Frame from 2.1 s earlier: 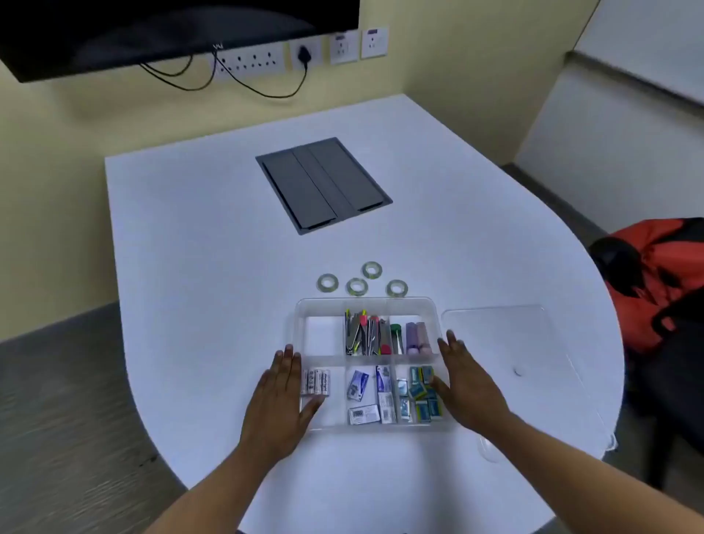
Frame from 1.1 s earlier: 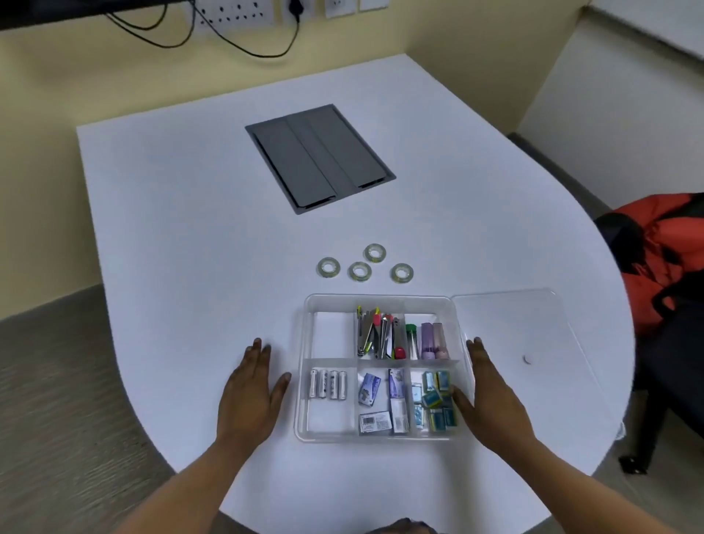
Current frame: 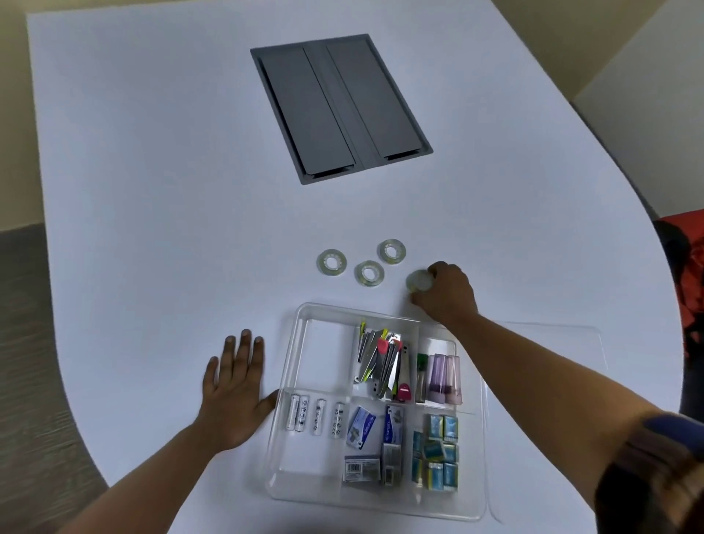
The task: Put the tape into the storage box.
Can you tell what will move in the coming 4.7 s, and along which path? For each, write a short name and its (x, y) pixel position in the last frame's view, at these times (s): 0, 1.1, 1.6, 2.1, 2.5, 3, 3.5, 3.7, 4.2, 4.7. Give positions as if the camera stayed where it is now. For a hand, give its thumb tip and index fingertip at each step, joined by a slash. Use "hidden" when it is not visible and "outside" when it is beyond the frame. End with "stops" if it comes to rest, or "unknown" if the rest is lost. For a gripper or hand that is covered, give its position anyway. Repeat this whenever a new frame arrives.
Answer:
clear tape roll: (420, 282) (330, 370) stops
clear tape roll: (370, 273) (370, 273) (370, 273) (370, 273) (360, 266) (363, 268) (334, 331) (331, 349) (337, 347) (338, 347)
right hand: (409, 298)/(428, 278) (355, 383)/(338, 374) (349, 341)/(334, 335) (365, 283)/(377, 261) (370, 284)/(382, 260) (360, 283)/(375, 260) (331, 352)/(341, 314) (326, 367)/(336, 335) (335, 363)/(344, 336) (387, 339)/(396, 314)

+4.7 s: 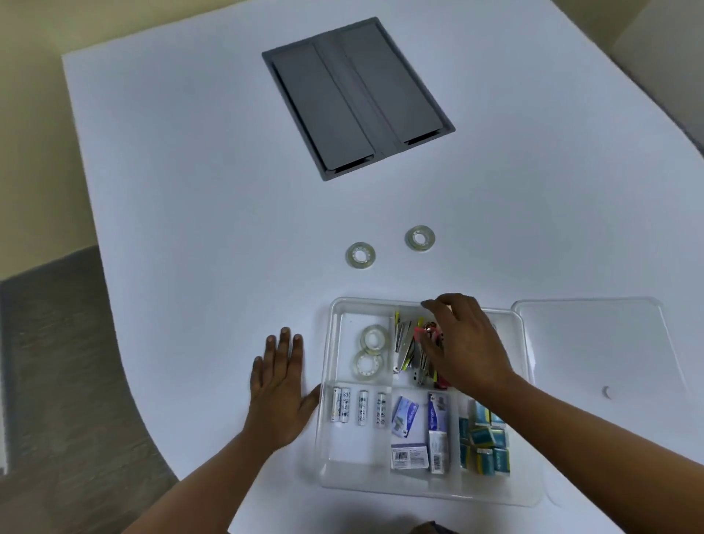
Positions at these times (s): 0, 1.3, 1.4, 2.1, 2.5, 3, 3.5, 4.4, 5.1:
clear tape roll: (361, 254) (366, 270) (364, 293) (354, 334) (349, 355) stops
clear tape roll: (420, 238) (420, 238) (420, 238) (420, 238) (420, 238) (420, 238) (424, 247) (367, 320) (362, 328)
left hand: (322, 382)/(296, 338) (379, 286)/(370, 254) (380, 312)/(368, 276) (374, 342)/(363, 311) (314, 317)/(297, 296) (325, 339)/(304, 305) (325, 344)/(306, 305) (326, 344)/(308, 304) (327, 353)/(304, 314)
right hand: (423, 328)/(430, 302) (425, 332)/(429, 294) (425, 331)/(429, 294) (425, 332)/(429, 296) (424, 326)/(429, 297) (429, 263)/(429, 234) (429, 262)/(428, 247) (383, 337)/(375, 329) (380, 355)/(378, 344)

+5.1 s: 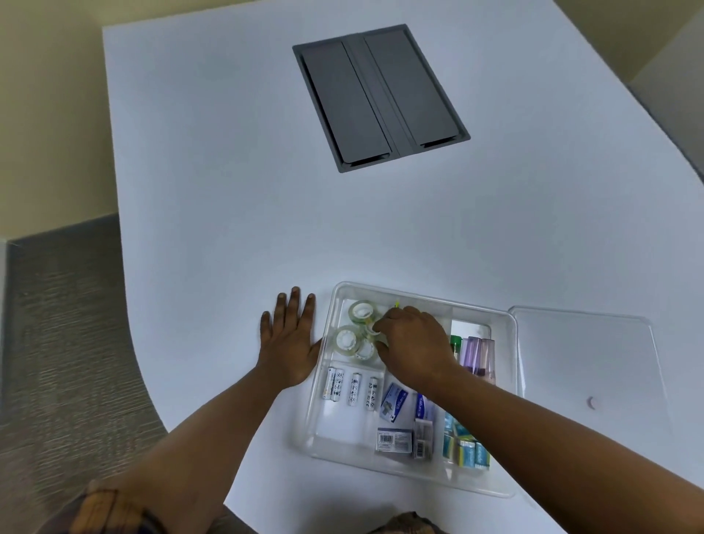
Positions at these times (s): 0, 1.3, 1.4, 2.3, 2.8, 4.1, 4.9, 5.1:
clear tape roll: (348, 340) (348, 340) (348, 344) (364, 351) (364, 351) (358, 351) (350, 350) (350, 350)
left hand: (325, 335)/(307, 295) (317, 384)/(295, 336) (317, 384)/(296, 336) (314, 384)/(298, 335) (313, 385)/(299, 335) (313, 385)/(298, 336) (313, 378)/(292, 332) (308, 351)/(298, 331)
right hand: (377, 340)/(375, 330) (362, 329)/(363, 325) (346, 334)/(358, 326) (384, 310)/(382, 309) (375, 339)/(365, 319) (364, 343)/(367, 332) (479, 366)/(479, 363) (550, 424)/(554, 424)

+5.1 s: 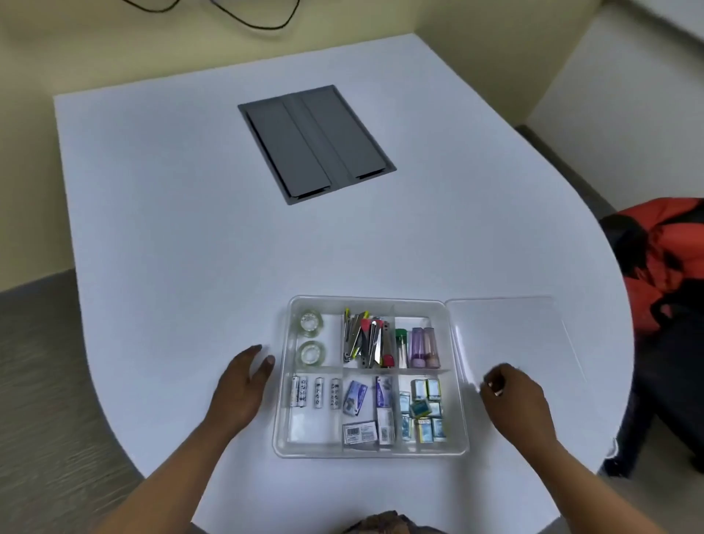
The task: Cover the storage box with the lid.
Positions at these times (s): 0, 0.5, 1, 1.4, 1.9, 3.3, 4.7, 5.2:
clear plastic box lid: (525, 369) (522, 369) (539, 293) (477, 241) (389, 314) (371, 365) (374, 342) (372, 342)
left hand: (271, 357)/(261, 343) (390, 374)/(390, 344) (406, 367)/(405, 335) (371, 327)/(351, 282) (274, 309)/(280, 304) (306, 453)/(302, 366) (302, 353)/(302, 274) (302, 351)/(298, 268)
right hand: (485, 388)/(487, 386) (480, 449)/(487, 448) (563, 377)/(562, 346) (591, 283)/(592, 271) (531, 239)/(561, 205) (451, 463)/(433, 355) (429, 358)/(438, 273) (427, 353)/(433, 274)

